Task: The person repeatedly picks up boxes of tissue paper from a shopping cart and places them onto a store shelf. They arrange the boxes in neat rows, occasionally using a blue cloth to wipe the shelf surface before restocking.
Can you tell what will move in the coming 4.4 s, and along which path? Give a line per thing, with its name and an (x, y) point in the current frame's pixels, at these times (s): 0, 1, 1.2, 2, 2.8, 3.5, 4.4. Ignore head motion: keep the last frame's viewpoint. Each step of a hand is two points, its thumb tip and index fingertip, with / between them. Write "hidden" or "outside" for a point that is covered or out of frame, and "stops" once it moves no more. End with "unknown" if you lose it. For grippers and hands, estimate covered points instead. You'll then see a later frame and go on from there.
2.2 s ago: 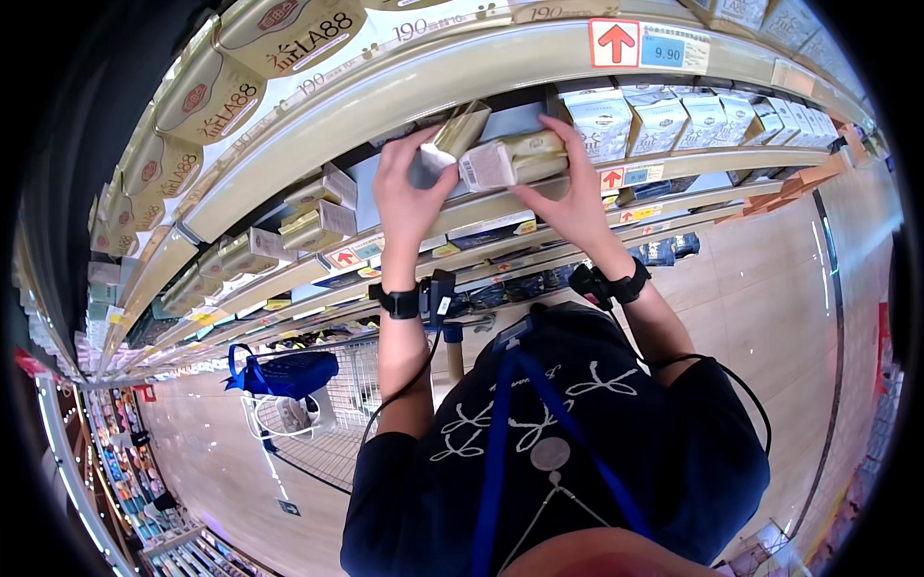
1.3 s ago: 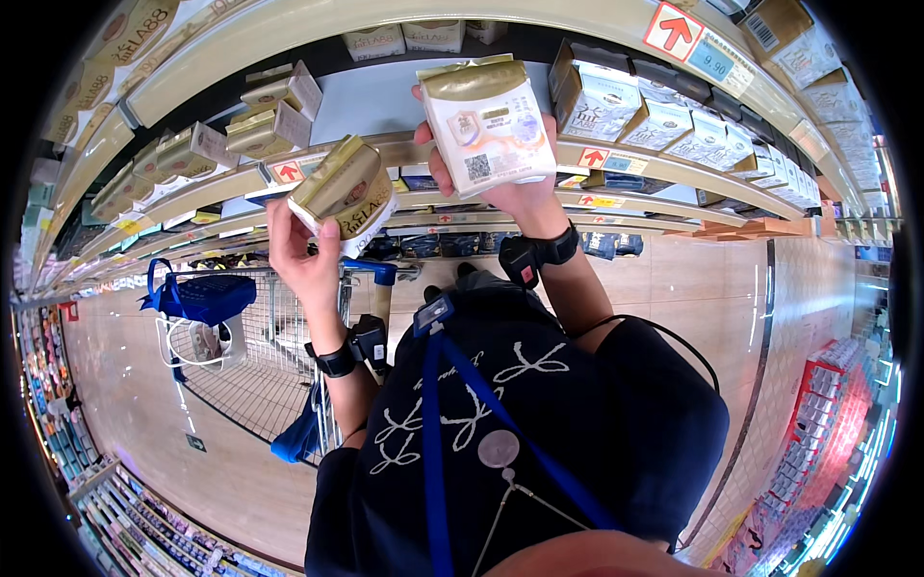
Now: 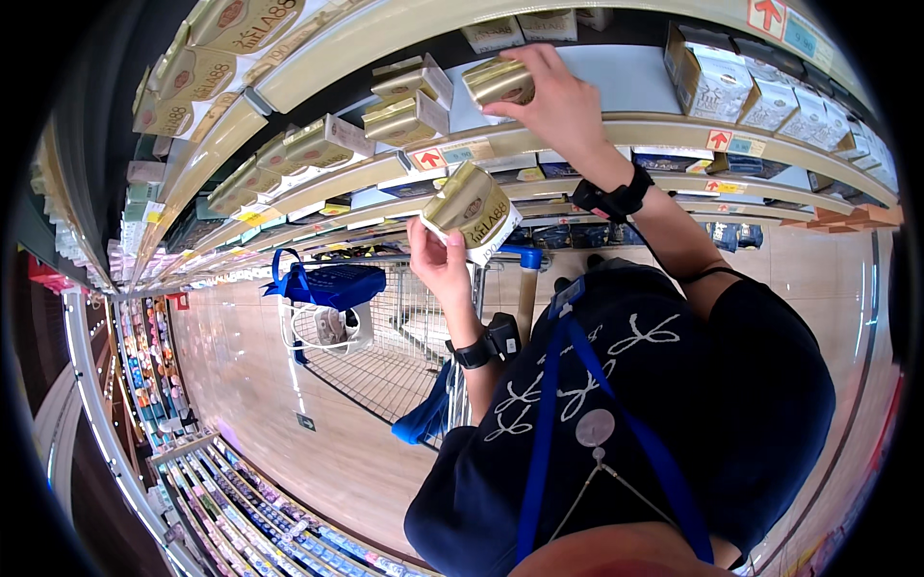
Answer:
gold and white tissue pack: (498, 82) (455, 104) stops
gold and white tissue pack: (471, 212) (584, 114) (605, 143) (591, 74) (500, 62) (461, 66) (461, 66)
left hand: (456, 230)/(432, 211) (554, 163)/(532, 118) (600, 183)/(564, 116) (526, 161)/(527, 142) (485, 178)/(489, 163) (457, 216)/(459, 203) (460, 308)/(446, 316)
right hand: (488, 109)/(511, 57) (613, 123)/(568, 99) (625, 114)/(577, 125) (585, 92)/(604, 49) (504, 78)/(518, 37) (520, 75)/(508, 58) (444, 292)/(437, 288)

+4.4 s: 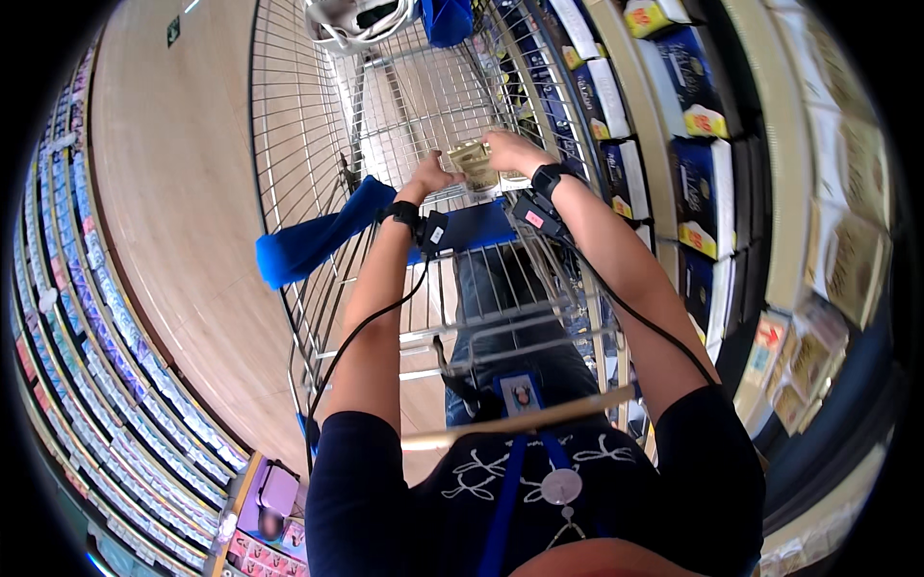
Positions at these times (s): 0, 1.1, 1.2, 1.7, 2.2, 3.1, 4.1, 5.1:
gold and white tissue pack: hidden hidden hidden (687, 303) (721, 464) (731, 467) (768, 437) (779, 411)
gold and white tissue pack: hidden hidden hidden (706, 289) (724, 475) (751, 424) (722, 319) (761, 476)
gold and white tissue pack: hidden hidden hidden (512, 216) (668, 454) (702, 436) (663, 352) (712, 470)
gold and white tissue pack: (471, 164) (475, 165) (469, 161) (433, 264) (641, 463) (674, 447) (619, 371) (695, 478)
left hand: (468, 179)/(436, 150) (480, 183)/(450, 155) (473, 179)/(444, 147) (410, 306)/(434, 210) (637, 493)/(689, 404) (670, 476)/(722, 393) (624, 390)/(652, 312) (684, 497)/(732, 441)
right hand: (492, 160)/(488, 142) (503, 179)/(500, 146) (501, 175)/(498, 140) (667, 340)/(727, 264) (701, 482)/(745, 446) (740, 481)/(757, 451) (770, 448)/(781, 437) (735, 487)/(756, 475)

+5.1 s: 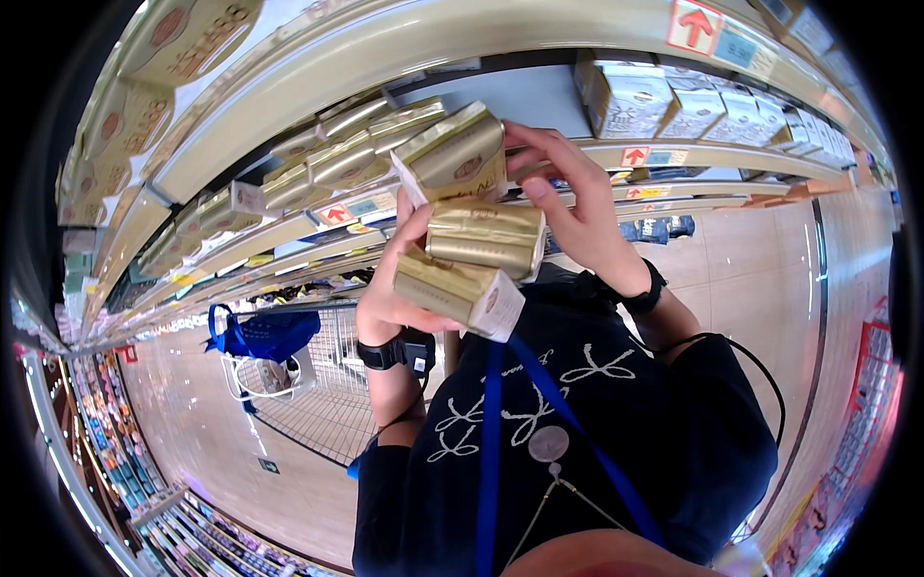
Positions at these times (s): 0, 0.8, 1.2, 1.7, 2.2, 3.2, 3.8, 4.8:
gold and white tissue pack: (452, 156) (572, 166) (553, 148) (504, 88) (421, 95) stops
gold and white tissue pack: (487, 238) (441, 239) (424, 254) (417, 253) (410, 244) (534, 144) (548, 147) (486, 113)
gold and white tissue pack: (458, 291) (417, 300) (407, 312) (410, 310) (409, 298) (470, 231) (426, 251) (419, 241)
left hand: (454, 323)/(455, 208) (407, 295)/(390, 253) (394, 319)/(377, 284) (398, 331)/(377, 270) (391, 322)/(381, 275) (473, 256)/(464, 165) (418, 277)/(403, 183) (419, 265)/(399, 184)
right hand: (520, 178)/(511, 123) (605, 122)/(555, 111) (599, 111)/(539, 101) (492, 93)/(525, 51) (465, 96)/(457, 75) (536, 179)/(555, 111) (593, 117)/(517, 133) (495, 137)/(513, 84)

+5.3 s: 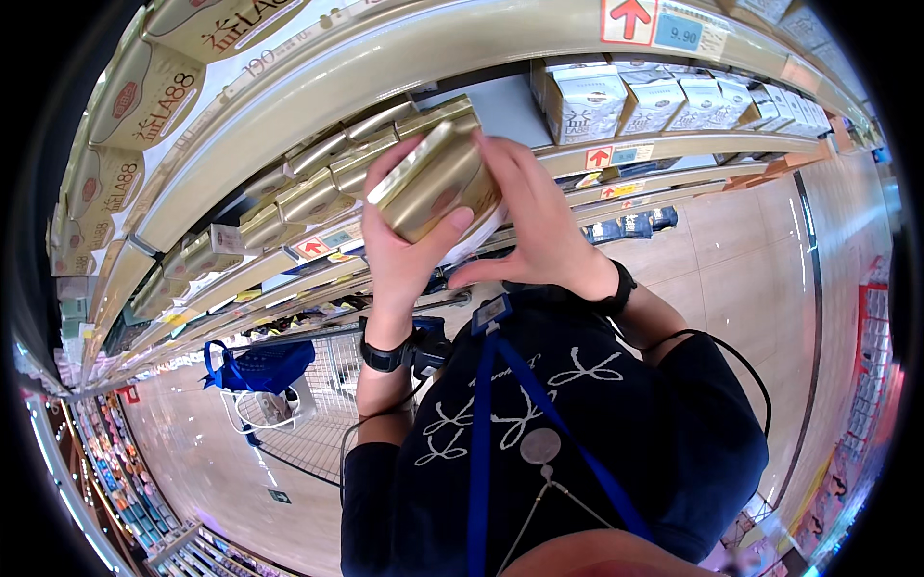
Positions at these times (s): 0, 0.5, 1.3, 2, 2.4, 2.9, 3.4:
gold and white tissue pack: (436, 186) (538, 167) (529, 150) (484, 91) (439, 104) (431, 106) (431, 106)
left hand: (467, 214)/(413, 141) (487, 221)/(458, 143) (468, 194)/(456, 146) (401, 133)/(389, 113) (403, 139)/(393, 118) (392, 141)/(377, 119) (328, 285)/(327, 276)
right hand: (454, 272)/(479, 129) (589, 145)/(523, 130) (529, 181)/(569, 107) (488, 96)/(492, 69) (483, 103)/(456, 83) (483, 95)/(470, 83) (377, 256)/(377, 263)

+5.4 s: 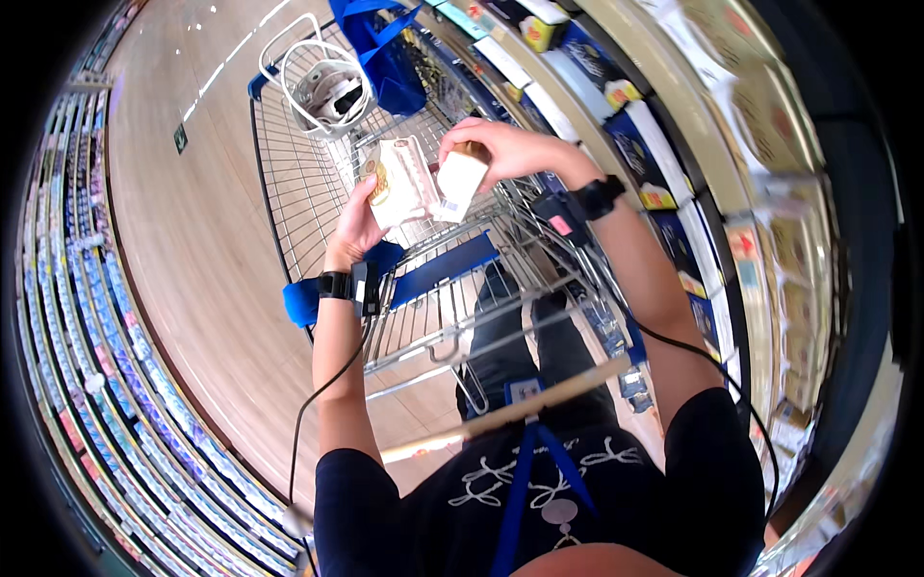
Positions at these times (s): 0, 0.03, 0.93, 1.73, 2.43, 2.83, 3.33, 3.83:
gold and white tissue pack: (461, 180) (476, 191) (773, 467) (774, 484) (803, 482) (812, 467) (816, 412) (823, 443)
gold and white tissue pack: (400, 182) (408, 186) (739, 438) (747, 416) (762, 438) (781, 453) (767, 431) (778, 433)
left hand: (376, 175)/(408, 166) (377, 178)/(415, 166) (731, 445)/(748, 393) (742, 421)/(758, 366) (748, 447)/(777, 388) (764, 453)/(803, 406) (750, 435)/(771, 395) (760, 413)/(777, 383)
right hand: (481, 195)/(448, 163) (492, 203)/(456, 170) (774, 450)/(785, 415) (748, 477)/(795, 411) (778, 454)/(803, 461) (791, 442)/(807, 456) (803, 397)/(810, 402) (775, 442)/(798, 432)

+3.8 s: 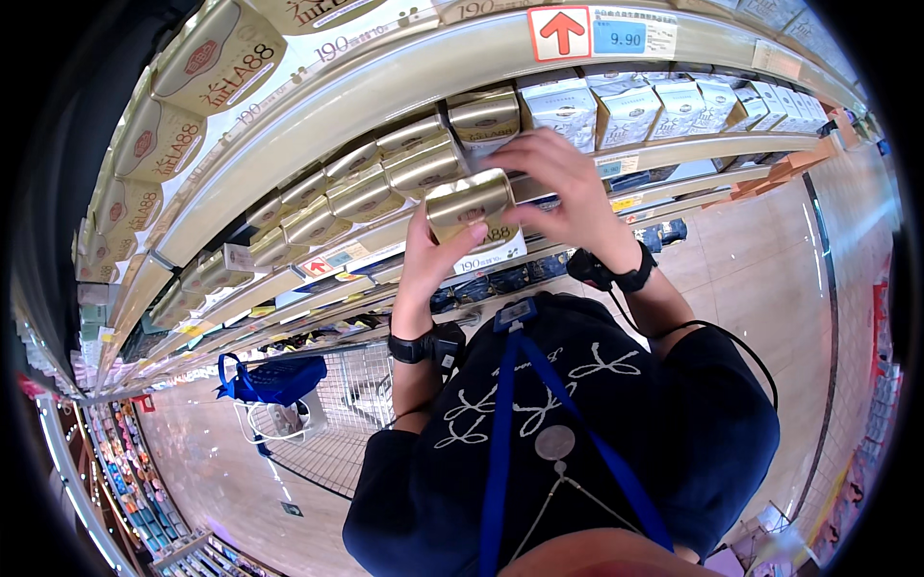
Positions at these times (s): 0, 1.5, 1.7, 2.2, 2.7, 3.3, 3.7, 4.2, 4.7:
gold and white tissue pack: (475, 218) (509, 184) (509, 175) (510, 135) (487, 145) (491, 148) (491, 148) hidden hidden
metal shopping cart with blue trim: (339, 418) (339, 418) (339, 418) (339, 418) (339, 418) (339, 418) (339, 418) (379, 432) (458, 426)
left hand: (481, 228)/(464, 189) (507, 231)/(471, 169) (486, 219)/(465, 173) (448, 193)/(432, 155) (439, 201)/(433, 171) (416, 318)/(408, 300) (403, 449)/(404, 446) (434, 444)/(454, 446) (531, 439)/(534, 443)
right hand: (496, 215)/(493, 161) (525, 224)/(517, 137) (537, 192)/(515, 141) (539, 152)/(510, 117) (506, 160)/(489, 123) (502, 160)/(494, 131) (422, 376)/(410, 375) (438, 392)/(451, 378) (570, 394)/(564, 371)

